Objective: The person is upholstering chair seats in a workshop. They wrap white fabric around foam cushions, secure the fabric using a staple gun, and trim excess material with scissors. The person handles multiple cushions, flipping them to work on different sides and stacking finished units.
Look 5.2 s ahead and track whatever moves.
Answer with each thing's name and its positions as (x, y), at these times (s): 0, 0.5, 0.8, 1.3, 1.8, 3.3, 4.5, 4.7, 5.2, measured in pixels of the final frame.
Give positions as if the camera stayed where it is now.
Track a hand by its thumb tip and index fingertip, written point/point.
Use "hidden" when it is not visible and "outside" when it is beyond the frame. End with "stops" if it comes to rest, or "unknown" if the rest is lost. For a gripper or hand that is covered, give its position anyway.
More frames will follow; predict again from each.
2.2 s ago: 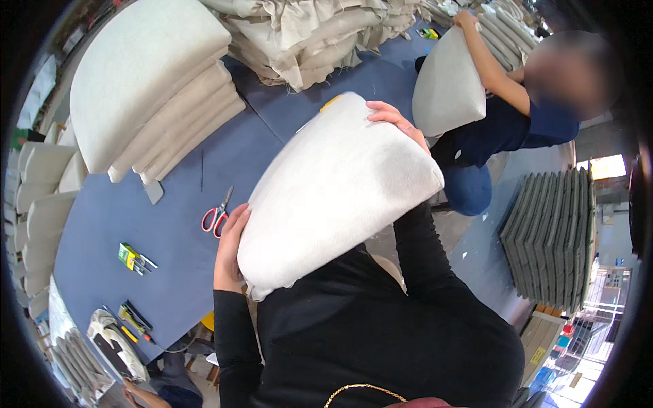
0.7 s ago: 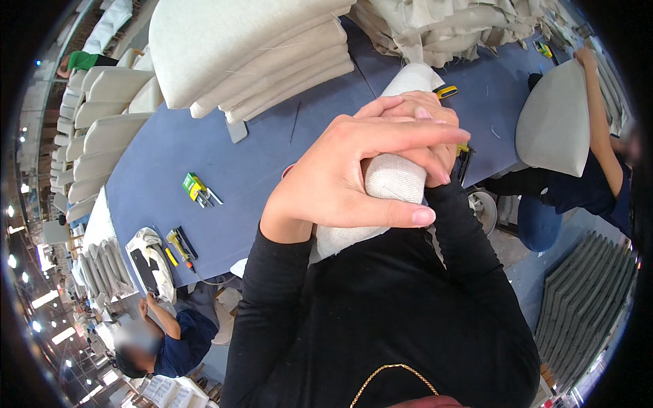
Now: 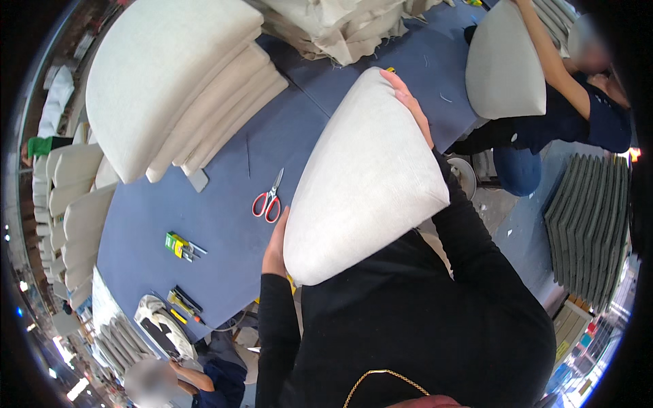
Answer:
white fabric-covered seat cushion: (362, 178) (312, 164) (315, 164) (311, 154) (308, 156) (243, 215) (216, 239) (214, 248) (242, 239)
left hand: (290, 208)/(306, 207) (253, 204)/(236, 201) (261, 188)/(243, 185) (263, 191)/(246, 187) (267, 190)/(249, 187) (234, 254)/(198, 206) (277, 193)/(271, 177) (303, 230)/(300, 217) (245, 189)/(240, 159)
right hand: (401, 100)/(380, 82) (410, 118)/(398, 113) (405, 150)/(395, 155) (360, 114)/(354, 117) (340, 105)/(344, 97) (319, 218)/(298, 206) (251, 172)/(225, 139) (261, 186)/(228, 143) (274, 179)/(273, 142)

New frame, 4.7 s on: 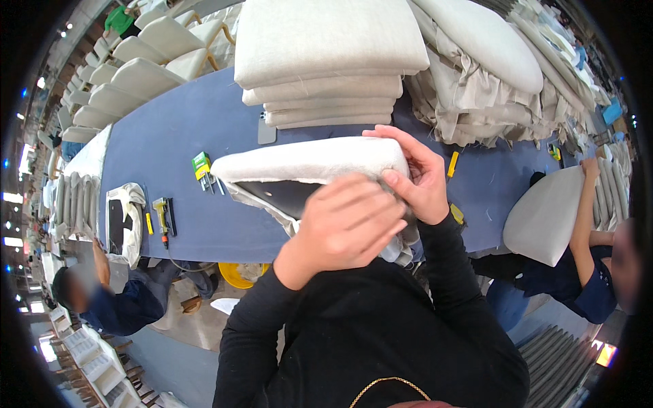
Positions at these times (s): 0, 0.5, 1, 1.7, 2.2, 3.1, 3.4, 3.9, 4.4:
white fabric-covered seat cushion: (304, 184) (335, 195) (374, 184) (405, 171) (402, 169) (367, 170) (376, 170) (394, 191) (403, 204)
yellow pneumatic staple gun: (457, 214) (457, 214) (457, 214) (457, 214) (457, 214) (457, 214) (447, 222) (467, 223) (481, 219)
left hand: (385, 222)/(401, 209) (373, 164)/(383, 144) (414, 151)/(416, 134) (434, 154)/(432, 136) (431, 147)/(426, 131) (456, 169)/(453, 144) (466, 174)/(464, 147) (470, 173)/(472, 144) (452, 173)/(464, 148)
right hand: (382, 171)/(377, 127) (387, 175)/(410, 152) (407, 162)/(414, 167) (435, 160)/(432, 175) (424, 161)/(427, 165) (447, 206)/(452, 203) (428, 238)/(446, 223) (460, 220)/(456, 218) (459, 226)/(463, 215)

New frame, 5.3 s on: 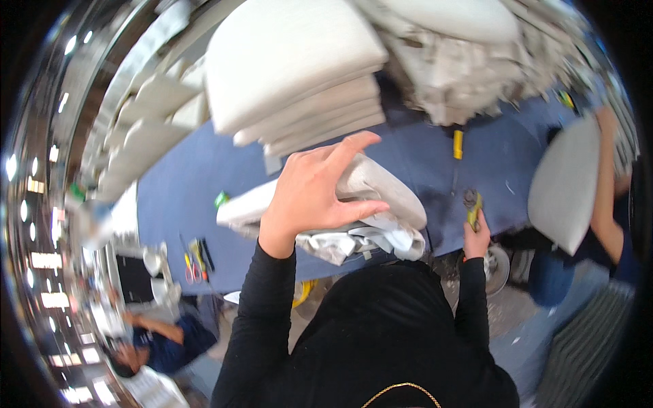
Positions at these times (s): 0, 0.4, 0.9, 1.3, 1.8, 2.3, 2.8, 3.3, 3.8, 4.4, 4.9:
white fabric-covered seat cushion: (342, 204) (283, 248) (291, 249) (339, 219) (324, 226) (323, 224) (350, 178) (364, 177) (356, 182) (366, 185) (362, 187)
yellow pneumatic staple gun: (472, 207) (462, 208) (462, 208) (462, 208) (462, 208) (462, 208) (462, 208) (469, 211) (471, 203) (470, 188) (454, 183)
left hand: (380, 196)/(374, 142) (224, 231)/(244, 221) (220, 298)/(237, 281) (285, 301)/(293, 287) (289, 290)/(298, 277) (290, 274)/(296, 269) (324, 224)/(348, 192) (349, 193)/(351, 136) (359, 165)/(357, 119) (401, 103)/(397, 112) (413, 133)/(429, 95)
right hand: (466, 222)/(476, 208) (417, 199)/(416, 191) (379, 192)/(374, 185) (389, 219)/(403, 185) (388, 226)/(407, 183) (387, 227)/(399, 184) (426, 205)/(406, 204) (446, 217)/(463, 204) (461, 210)/(475, 197) (442, 195)/(452, 168) (427, 191)/(440, 166)

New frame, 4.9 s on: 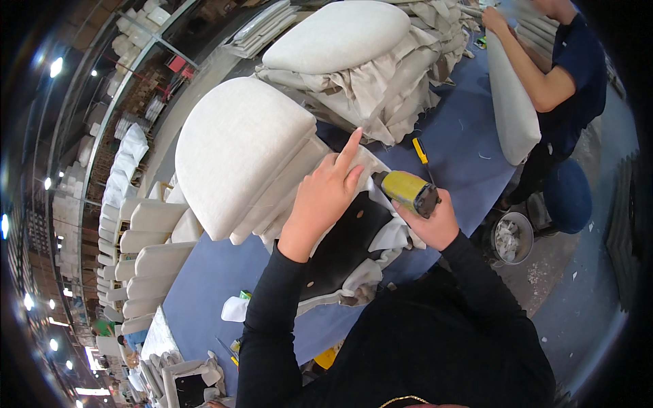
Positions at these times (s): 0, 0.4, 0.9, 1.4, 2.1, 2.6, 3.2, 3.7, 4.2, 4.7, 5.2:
white fabric-covered seat cushion: (342, 235) (340, 229) (344, 228) (326, 233) (340, 237) (336, 241) (335, 235) (335, 234) (324, 238) (331, 235) (331, 236)
yellow pneumatic staple gun: (407, 191) (399, 195) (396, 193) (397, 192) (402, 191) (389, 200) (382, 201) (388, 207) (383, 203) (388, 196) (385, 202)
left hand: (359, 170)/(355, 132) (354, 177)/(350, 133) (355, 183)/(357, 134) (330, 155)/(340, 170) (357, 181)/(348, 134) (349, 191)/(345, 137) (349, 197)/(341, 141) (351, 179)/(344, 150) (320, 162)/(330, 161) (336, 174)/(326, 157) (344, 197)/(338, 146)
right hand: (397, 209)/(398, 182) (392, 210)/(393, 176) (394, 212)/(391, 170) (393, 209)/(385, 172) (393, 204)/(391, 171) (385, 215)/(380, 179) (380, 216)/(371, 184) (387, 222)/(375, 187) (386, 219)/(372, 184) (385, 211)/(378, 180) (381, 218)/(375, 184)

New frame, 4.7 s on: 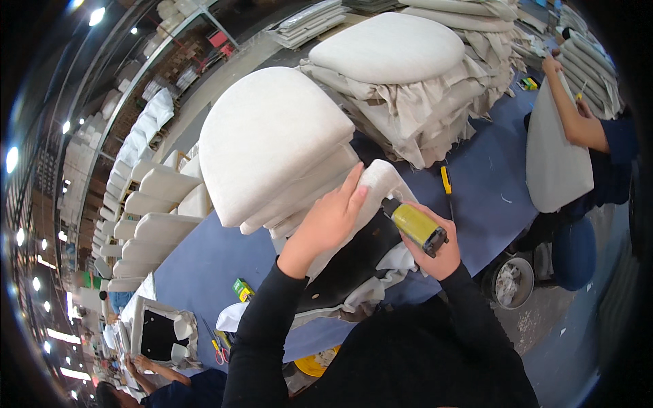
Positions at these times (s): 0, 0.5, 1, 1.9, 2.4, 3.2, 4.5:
white fabric-covered seat cushion: (347, 250) (348, 251) (348, 255) (343, 258) (342, 259) (318, 267) (352, 222)
yellow pneumatic staple gun: (415, 225) (410, 232) (409, 238) (406, 240) (387, 249) (455, 283) (348, 286)
left hand: (367, 191)/(358, 170) (368, 215)/(375, 163) (367, 222)/(380, 165) (355, 232)/(364, 176) (350, 231)/(366, 173) (308, 252)/(288, 216) (292, 225)/(304, 224)
right hand: (406, 238)/(406, 205) (401, 244)/(403, 209) (402, 253)/(402, 216) (400, 256)/(400, 219) (386, 261)/(380, 226) (457, 291)/(457, 270) (342, 295)/(336, 265)

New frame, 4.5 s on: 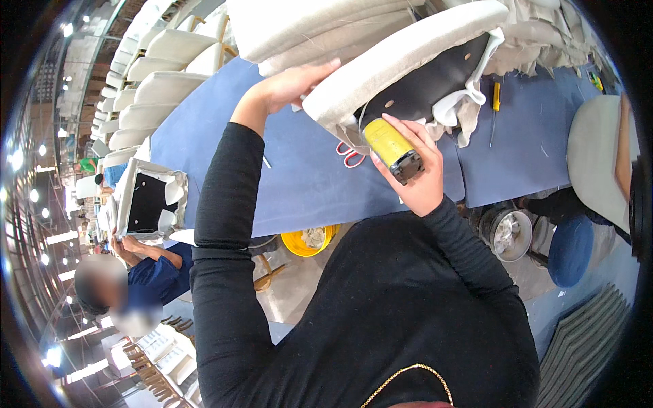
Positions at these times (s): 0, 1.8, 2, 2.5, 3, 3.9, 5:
yellow pneumatic staple gun: (392, 148) (383, 143) (378, 130) (384, 129) (373, 142) (372, 151) (364, 154)
left hand: (338, 61)/(348, 70) (334, 70)/(332, 67) (337, 76)/(333, 51) (337, 107)/(352, 52) (331, 122)/(354, 59) (334, 100)/(335, 70) (328, 129)/(345, 72)
right hand: (380, 158)/(386, 118) (375, 156)/(378, 109) (370, 147)/(372, 101) (375, 147)/(377, 94) (368, 159)/(364, 107) (366, 167)/(363, 124) (357, 171)/(355, 120)

